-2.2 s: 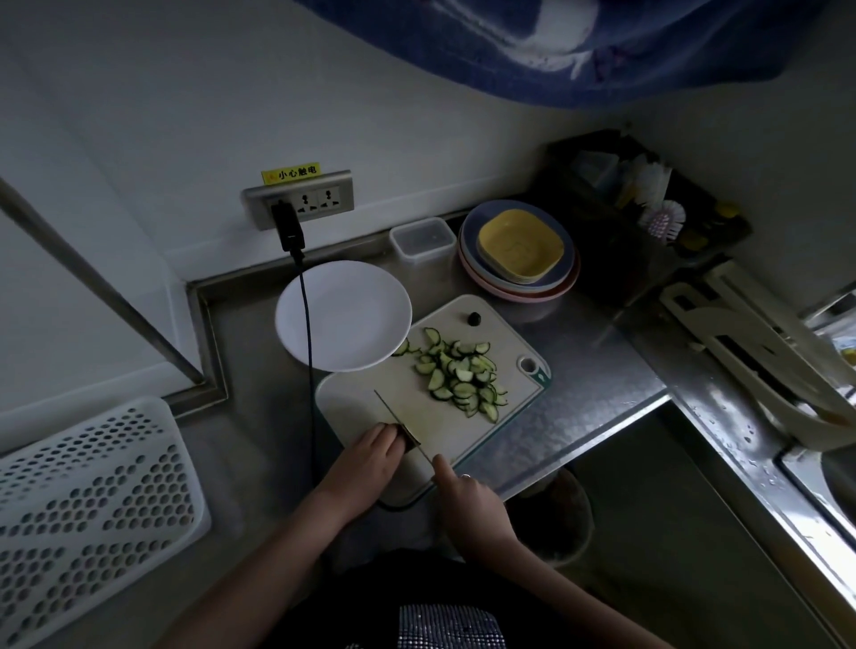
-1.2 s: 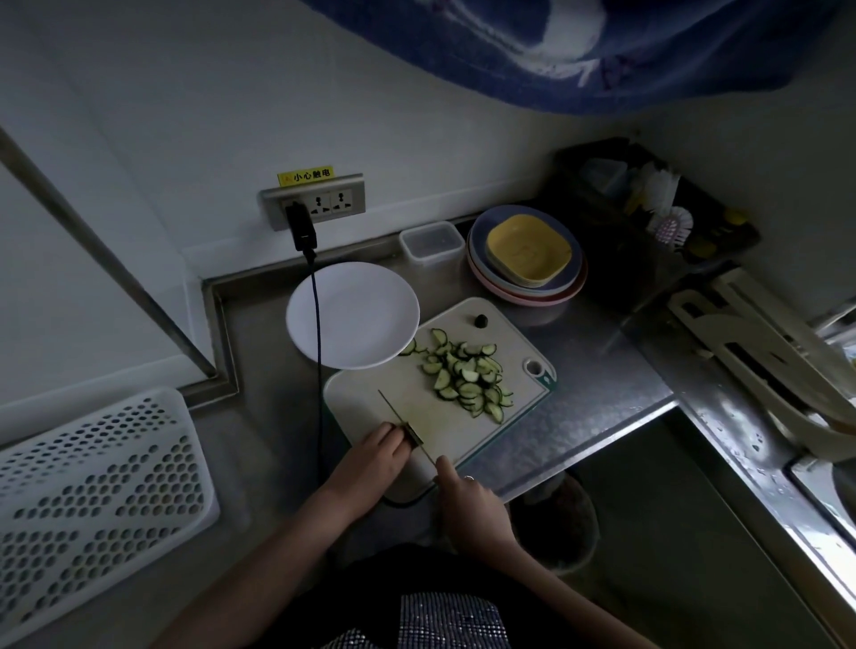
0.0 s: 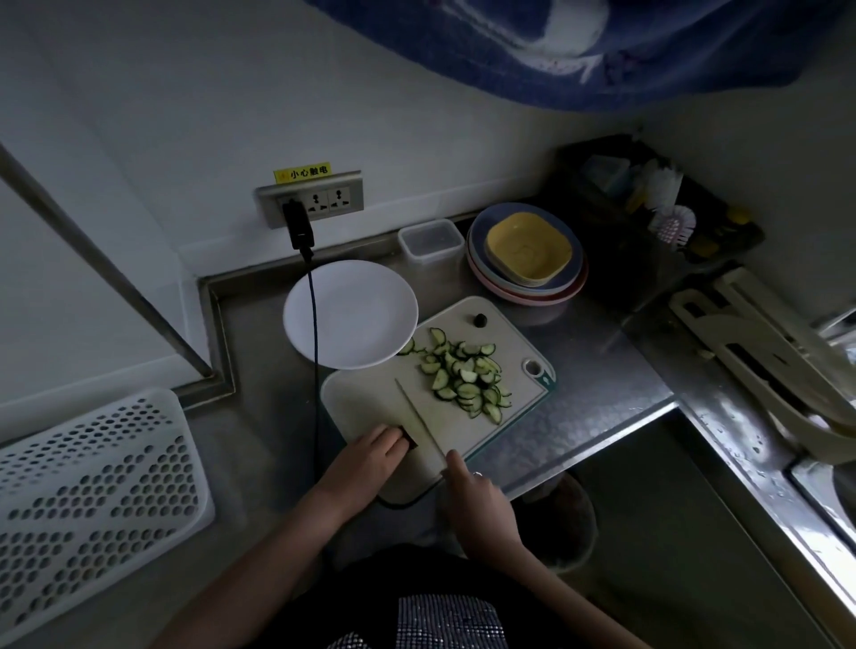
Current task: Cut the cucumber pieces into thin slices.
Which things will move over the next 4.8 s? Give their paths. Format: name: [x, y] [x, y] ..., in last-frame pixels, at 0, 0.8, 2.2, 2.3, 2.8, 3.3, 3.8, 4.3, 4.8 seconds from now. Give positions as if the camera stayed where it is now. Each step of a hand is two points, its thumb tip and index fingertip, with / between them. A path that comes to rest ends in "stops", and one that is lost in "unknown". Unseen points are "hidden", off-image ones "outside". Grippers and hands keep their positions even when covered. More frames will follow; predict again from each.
kitchen knife: [425, 426] [406, 436] [399, 436] [399, 436] [416, 424] [478, 410] [497, 410] [500, 406] [509, 403]
halved cucumber piece: [407, 442] [404, 437] [398, 437] [398, 437] [400, 434] [384, 456] stops
pile of cucumber slices: [463, 373] [463, 373] [463, 373] [463, 373] [463, 373] [468, 369] [481, 373] [480, 363] [485, 363]
left hand: [393, 458]/[403, 445] [389, 457]/[397, 452] [387, 464]/[393, 453] [388, 466]/[394, 455] [390, 462]/[397, 455] [431, 405]/[408, 420] [456, 354]/[467, 348] [471, 384]/[469, 396] [482, 387]/[483, 372]
right hand: [446, 478]/[448, 460] [445, 490]/[436, 461] [441, 490]/[430, 456] [441, 491]/[432, 459] [452, 474]/[444, 450] [502, 434]/[500, 409] [518, 426]/[516, 403] [519, 419]/[517, 396] [532, 417]/[528, 396]

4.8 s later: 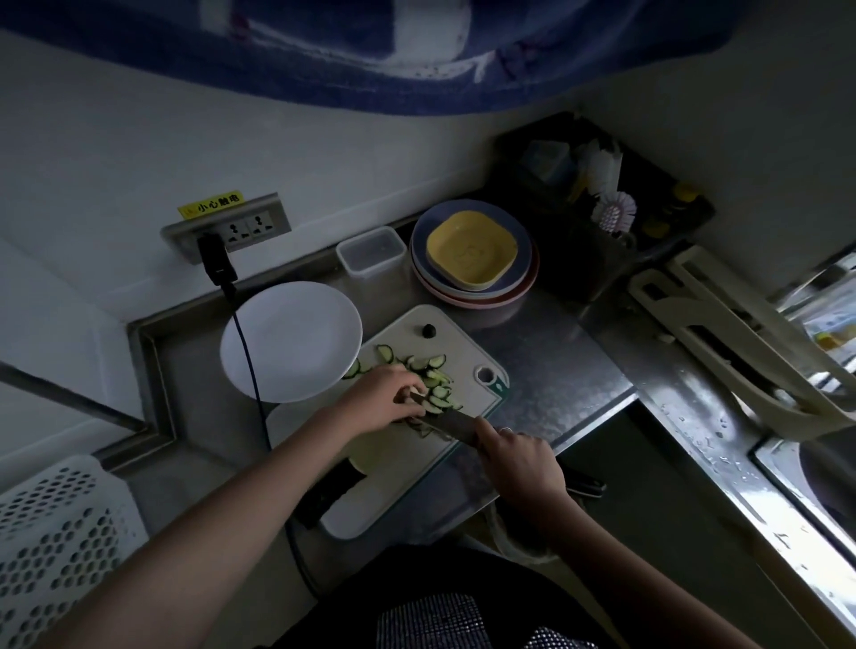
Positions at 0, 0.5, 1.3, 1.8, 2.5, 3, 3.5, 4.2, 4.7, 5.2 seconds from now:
kitchen knife: [451, 424] [432, 441] [504, 406] [485, 411] [355, 458] [345, 473] stops
halved cucumber piece: [332, 490] [332, 490] [332, 490] [340, 481] [352, 469] stops
pile of cucumber slices: [427, 383] [431, 392] [412, 389] [409, 386] [414, 392] stops
left hand: [424, 409]/[426, 391] [433, 399]/[422, 394] [449, 461]/[468, 439] [433, 436]/[432, 406] [339, 502]/[355, 471] [334, 506]/[349, 484] [332, 506]/[346, 488] [333, 501]/[349, 482] [332, 501]/[349, 475] [333, 501]/[350, 475]
right hand: [474, 437]/[472, 414] [472, 457]/[466, 439] [507, 448]/[512, 461] [489, 457]/[494, 474] [380, 497]/[390, 494] [377, 550]/[381, 505] [383, 523]/[380, 500] stops

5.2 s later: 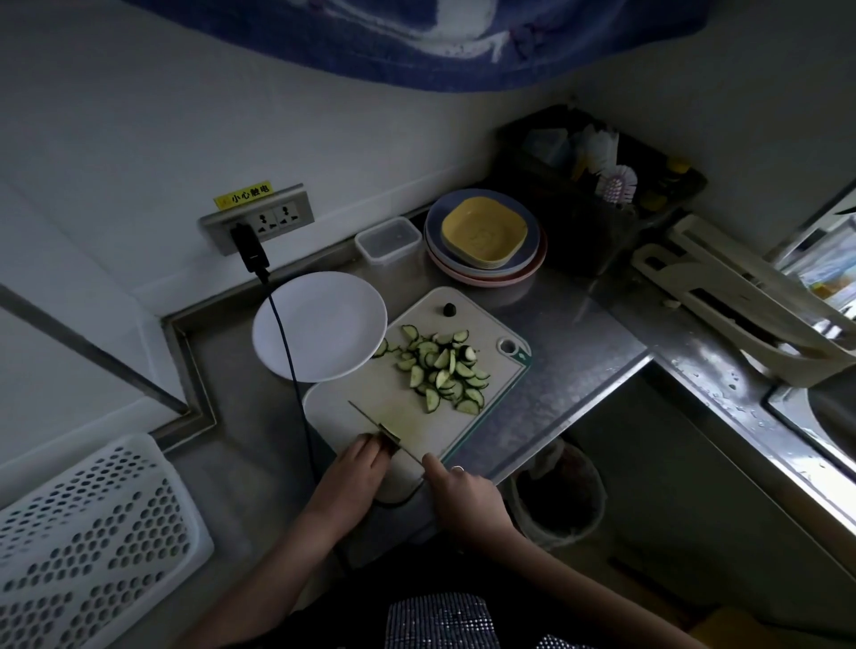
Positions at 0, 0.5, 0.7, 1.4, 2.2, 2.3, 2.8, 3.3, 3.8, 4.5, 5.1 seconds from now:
left hand: [377, 467]/[390, 444] [377, 466]/[387, 442] [376, 467]/[388, 440] [376, 466]/[384, 447] [379, 467]/[388, 449] [381, 467]/[391, 446] [379, 464]/[388, 448] [374, 466]/[382, 453] [373, 466]/[377, 459] [373, 465]/[378, 456] [372, 471]/[379, 451]
right hand: [433, 482]/[426, 461] [435, 483]/[428, 468] [439, 483]/[432, 466] [426, 475]/[431, 466] [419, 465]/[427, 461] [413, 472]/[422, 468] [417, 473]/[422, 467] [431, 473]/[430, 466] [415, 472]/[421, 469] [416, 467]/[423, 465] [423, 471]/[422, 466]

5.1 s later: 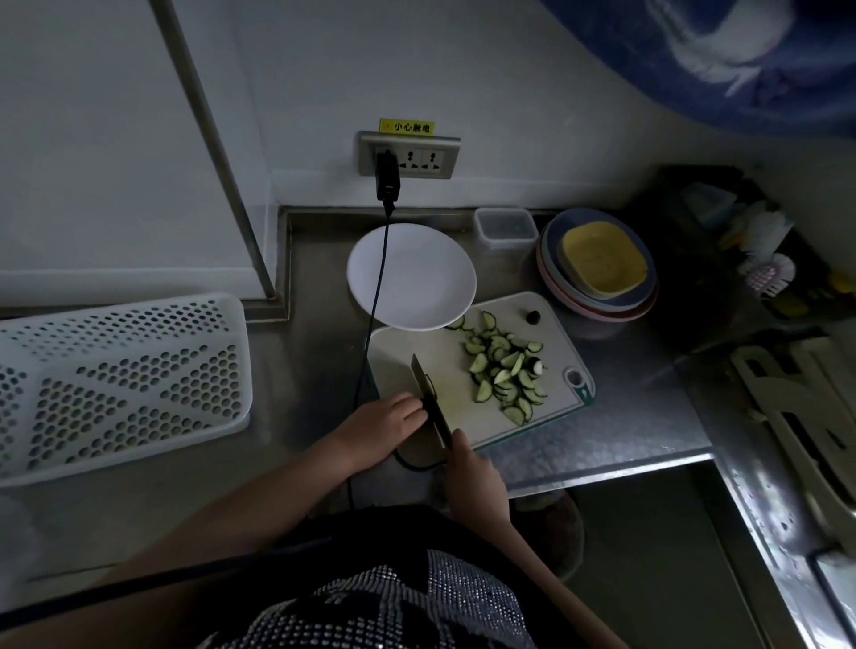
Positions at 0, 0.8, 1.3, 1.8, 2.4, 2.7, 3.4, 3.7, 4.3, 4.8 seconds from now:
kitchen knife: [433, 404] [440, 399] [432, 400] [430, 402] [449, 396] [485, 384] [452, 399] [448, 400] [481, 397] [450, 400]
halved cucumber piece: [424, 408] [425, 412] [426, 411] [423, 411] [413, 417] [433, 406] [444, 404] [440, 406] stops
left hand: [405, 429]/[419, 415] [410, 426]/[419, 420] [410, 427]/[417, 420] [404, 429]/[419, 413] [401, 443]/[409, 416] [423, 428]/[426, 402] [428, 423]/[442, 403] [410, 447]/[438, 407] [423, 423]/[432, 410] [417, 431]/[426, 411]
right hand: [454, 453]/[453, 448] [452, 447]/[457, 450] [445, 449]/[450, 449] [453, 456]/[449, 445] [463, 445]/[466, 443] [502, 419]/[505, 428] [465, 446]/[472, 444] [462, 453]/[467, 448] [487, 442]/[494, 448] [464, 446]/[472, 451]

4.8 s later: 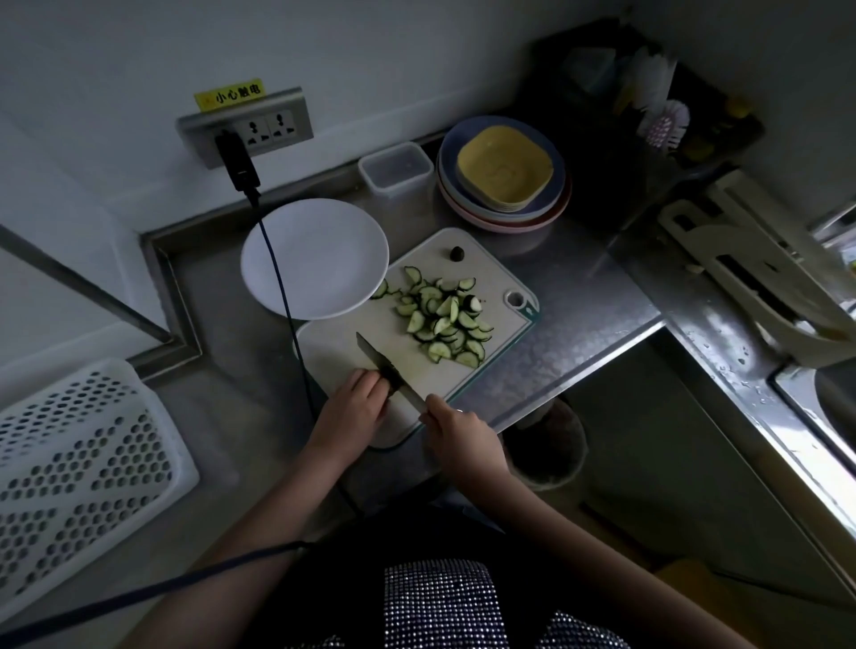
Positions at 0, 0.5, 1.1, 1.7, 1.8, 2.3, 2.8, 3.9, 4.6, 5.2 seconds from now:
kitchen knife: [393, 373] [388, 374] [391, 364] [384, 377] [384, 375] [387, 373] [381, 377] [384, 378] [388, 382] [447, 357]
halved cucumber piece: [388, 381] [389, 382] [383, 387] [380, 385] [379, 385] [379, 389] [379, 388] [377, 390] [375, 388] [372, 397]
left hand: [378, 412]/[379, 390] [372, 414]/[378, 389] [378, 403]/[377, 398] [374, 401]/[376, 394] [373, 401]/[376, 392] [377, 402]/[375, 400] [372, 408]/[371, 401] [373, 411]/[373, 402] [372, 405]/[373, 400] [423, 375]/[430, 341]
right hand: [421, 413]/[432, 414] [425, 422]/[420, 412] [415, 405]/[428, 410] [420, 423]/[418, 419] [419, 421]/[419, 419] [412, 412]/[424, 420] [405, 421]/[413, 422] [409, 417]/[420, 426] [414, 422]/[424, 425] [473, 384]/[471, 360]

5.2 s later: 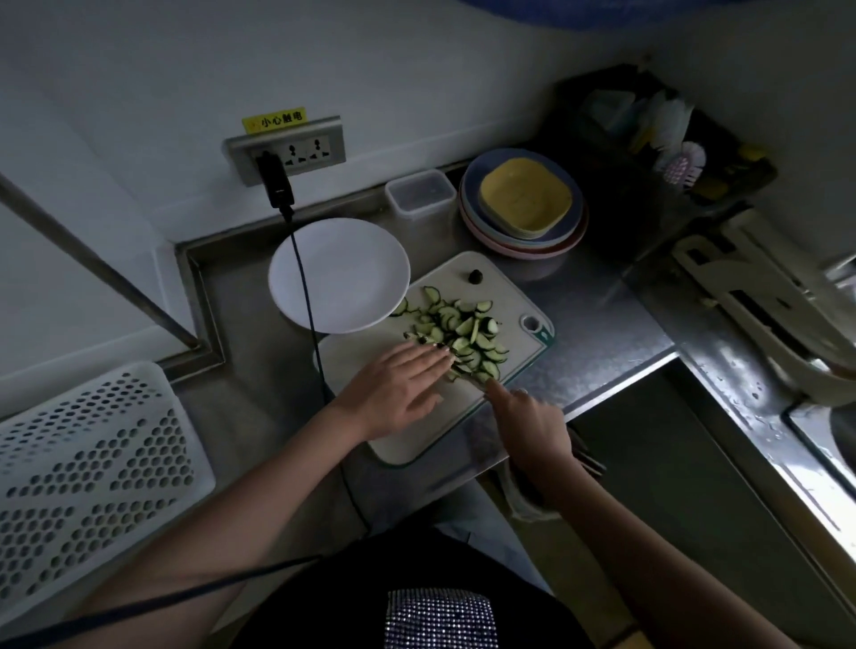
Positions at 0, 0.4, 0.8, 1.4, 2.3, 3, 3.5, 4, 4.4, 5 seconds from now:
kitchen knife: [463, 376] [468, 381] [465, 383] [467, 388] [452, 382] [438, 375] [448, 361] [404, 385] [389, 390] [383, 396]
left hand: [440, 392]/[447, 360] [456, 363]/[455, 345] [471, 383]/[453, 374] [476, 381]/[466, 373] [408, 352]/[417, 348] [385, 435]/[382, 417] [377, 443]/[376, 418] [387, 424]/[390, 417] [381, 433]/[381, 420] [384, 438]/[386, 418]
right hand: [488, 404]/[486, 380] [499, 406]/[488, 383] [499, 402]/[479, 376] [494, 401]/[473, 366] [502, 413]/[488, 383] [460, 407]/[470, 417] [476, 389]/[482, 395] [426, 433]/[436, 431] [411, 440]/[417, 436] [417, 443]/[419, 429]

